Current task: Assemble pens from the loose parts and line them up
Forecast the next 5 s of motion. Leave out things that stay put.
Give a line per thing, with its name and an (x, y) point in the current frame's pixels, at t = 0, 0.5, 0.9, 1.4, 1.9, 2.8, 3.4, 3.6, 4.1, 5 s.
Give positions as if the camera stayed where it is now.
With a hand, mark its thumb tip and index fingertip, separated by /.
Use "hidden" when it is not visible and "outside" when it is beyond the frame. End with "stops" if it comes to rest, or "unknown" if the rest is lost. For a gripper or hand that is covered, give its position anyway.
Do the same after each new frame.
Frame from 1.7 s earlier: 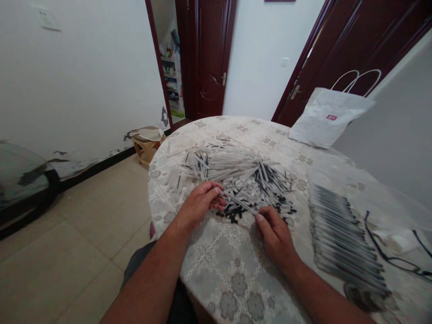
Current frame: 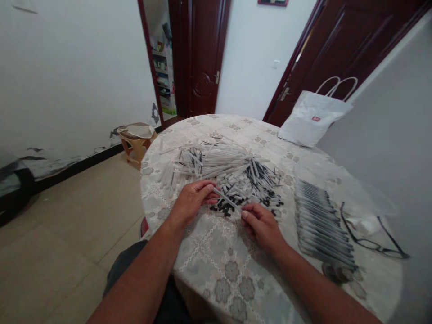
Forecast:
translucent gel pen: (227, 200) (244, 207) (315, 203) (309, 199) hidden hidden hidden hidden hidden hidden
thin black pen refill: hidden hidden hidden hidden hidden (234, 198) (231, 203) (232, 201) (232, 201) (226, 205)
left hand: (214, 186)/(215, 186) (225, 201)/(224, 197) (220, 201)/(218, 194) (215, 204)/(216, 199) (215, 204)/(215, 199) (206, 192)/(205, 190) (187, 175)/(186, 176) (192, 172)/(187, 176) (193, 176)/(189, 178) (210, 190)/(205, 186)
right hand: (240, 211)/(239, 214) (260, 214)/(256, 212) (326, 210)/(320, 209) (320, 205)/(313, 203) (247, 202)/(244, 197) (242, 208)/(237, 199) (243, 213)/(236, 202) (244, 212)/(237, 201) (244, 215)/(236, 203) (244, 224)/(234, 216)

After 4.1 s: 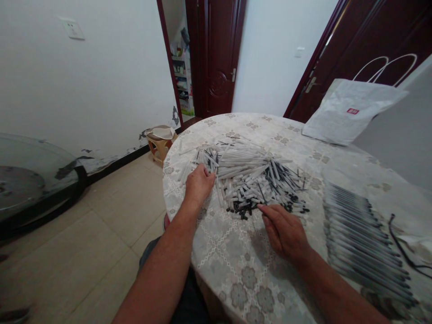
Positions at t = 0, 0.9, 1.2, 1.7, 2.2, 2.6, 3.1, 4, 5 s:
translucent pen barrel: hidden (213, 184) (215, 184) (235, 201) (237, 203) (218, 189) (224, 193) (235, 198) (247, 191)
small black pen end plug: hidden hidden hidden hidden hidden hidden hidden (252, 207) (266, 199)
left hand: (212, 175)/(209, 177) (229, 191)/(224, 187) (224, 187)/(222, 188) (242, 205)/(242, 204) (248, 211)/(248, 209) (225, 188)/(225, 189) (233, 195)/(231, 192) (246, 203)/(244, 200) (258, 196)/(255, 194)
right hand: (265, 220)/(257, 207) (265, 230)/(254, 220) (267, 231)/(255, 221) (262, 223)/(253, 211) (256, 220)/(252, 212) (264, 210)/(258, 207) (250, 215)/(248, 215) (255, 210)/(255, 206) (265, 203)/(266, 200)

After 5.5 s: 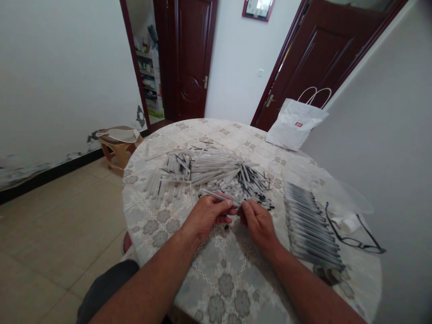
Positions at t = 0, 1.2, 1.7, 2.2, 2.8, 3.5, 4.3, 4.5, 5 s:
translucent pen barrel: (221, 198) (222, 200) (221, 199) (227, 199) (228, 197) (227, 198) (233, 196) (234, 195) (225, 199)
clear pen cap: hidden hidden hidden hidden hidden hidden hidden (213, 216) (204, 190)
left hand: (235, 202)/(232, 202) (235, 203)/(232, 202) (236, 204)/(233, 203) (234, 201)/(231, 199) (232, 198)/(229, 197) (228, 198)/(227, 200) (213, 223)/(214, 223) (217, 219)/(217, 218) (207, 189)/(206, 187)
right hand: (244, 205)/(242, 217) (244, 206)/(242, 219) (245, 208)/(241, 215) (250, 205)/(246, 218) (250, 204)/(248, 216) (246, 208)/(241, 208) (253, 205)/(248, 204) (253, 205)/(248, 203) (244, 209)/(242, 205)

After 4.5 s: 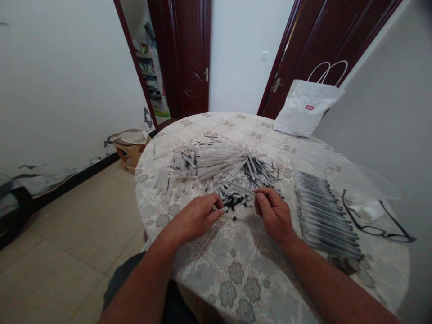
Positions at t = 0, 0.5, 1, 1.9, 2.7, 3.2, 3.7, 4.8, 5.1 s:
translucent pen barrel: (238, 187) (230, 191) (229, 192) (230, 195) (314, 183) (309, 181) hidden hidden hidden
translucent pen barrel: hidden hidden hidden hidden hidden hidden hidden (194, 185) (203, 180)
clear pen cap: (219, 208) (208, 184) (213, 185) hidden hidden hidden hidden hidden hidden
left hand: (223, 211)/(223, 211) (210, 183)/(210, 181) (213, 183)/(210, 184) (224, 188)/(220, 185) (212, 180)/(208, 180) (206, 180)/(204, 182) (199, 196)/(204, 191) (193, 210)/(199, 199) (200, 196)/(204, 188)
right hand: (258, 196)/(254, 195) (250, 200)/(248, 197) (247, 202)/(245, 198) (242, 206)/(239, 207) (325, 189)/(321, 189) (313, 187)/(306, 186) (230, 205)/(225, 201) (231, 200)/(230, 199) (234, 194)/(235, 197)

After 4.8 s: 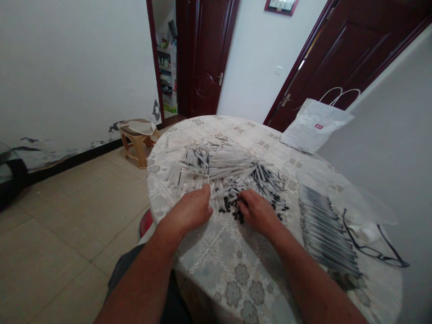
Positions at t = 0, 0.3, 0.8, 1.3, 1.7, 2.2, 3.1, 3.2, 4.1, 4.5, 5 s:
translucent pen barrel: (208, 183) (218, 179) (215, 178) (214, 174) (212, 172) (208, 173) (225, 185) (224, 185) (200, 172) stops
thin black pen refill: hidden hidden (271, 182) (259, 180) (247, 186) (237, 191) (239, 197) hidden hidden hidden hidden
left hand: (206, 207)/(211, 197) (214, 194)/(218, 187) (225, 181)/(222, 182) (225, 177)/(220, 177) (221, 173)/(215, 175) (217, 174)/(213, 175) (233, 187)/(228, 187) (233, 187)/(227, 188) (207, 170)/(204, 173) (207, 170)/(205, 172) (213, 173)/(208, 174)
right hand: (240, 203)/(239, 201) (245, 197)/(245, 200) (274, 189)/(270, 188) (261, 191)/(261, 194) (256, 193)/(254, 196) (247, 198)/(245, 201) (243, 199)/(242, 201) (243, 199)/(242, 200) (240, 208)/(234, 205) (239, 208)/(236, 205) (232, 206)/(231, 207)

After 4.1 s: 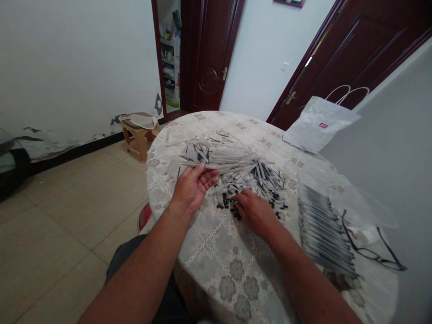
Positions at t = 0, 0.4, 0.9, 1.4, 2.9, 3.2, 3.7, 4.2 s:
translucent pen barrel: (199, 167) (199, 168) (201, 169) (219, 178) (225, 182) stops
left hand: (206, 165)/(203, 168) (206, 165)/(204, 167) (211, 168)/(207, 170) (230, 180)/(224, 178) (234, 184)/(228, 183) stops
right hand: (238, 205)/(232, 202) (237, 204)/(234, 202) (230, 203)/(229, 203) (241, 191)/(241, 188) (244, 192)/(242, 192) (248, 192)/(243, 199) (245, 194)/(242, 194) (244, 193)/(241, 196)

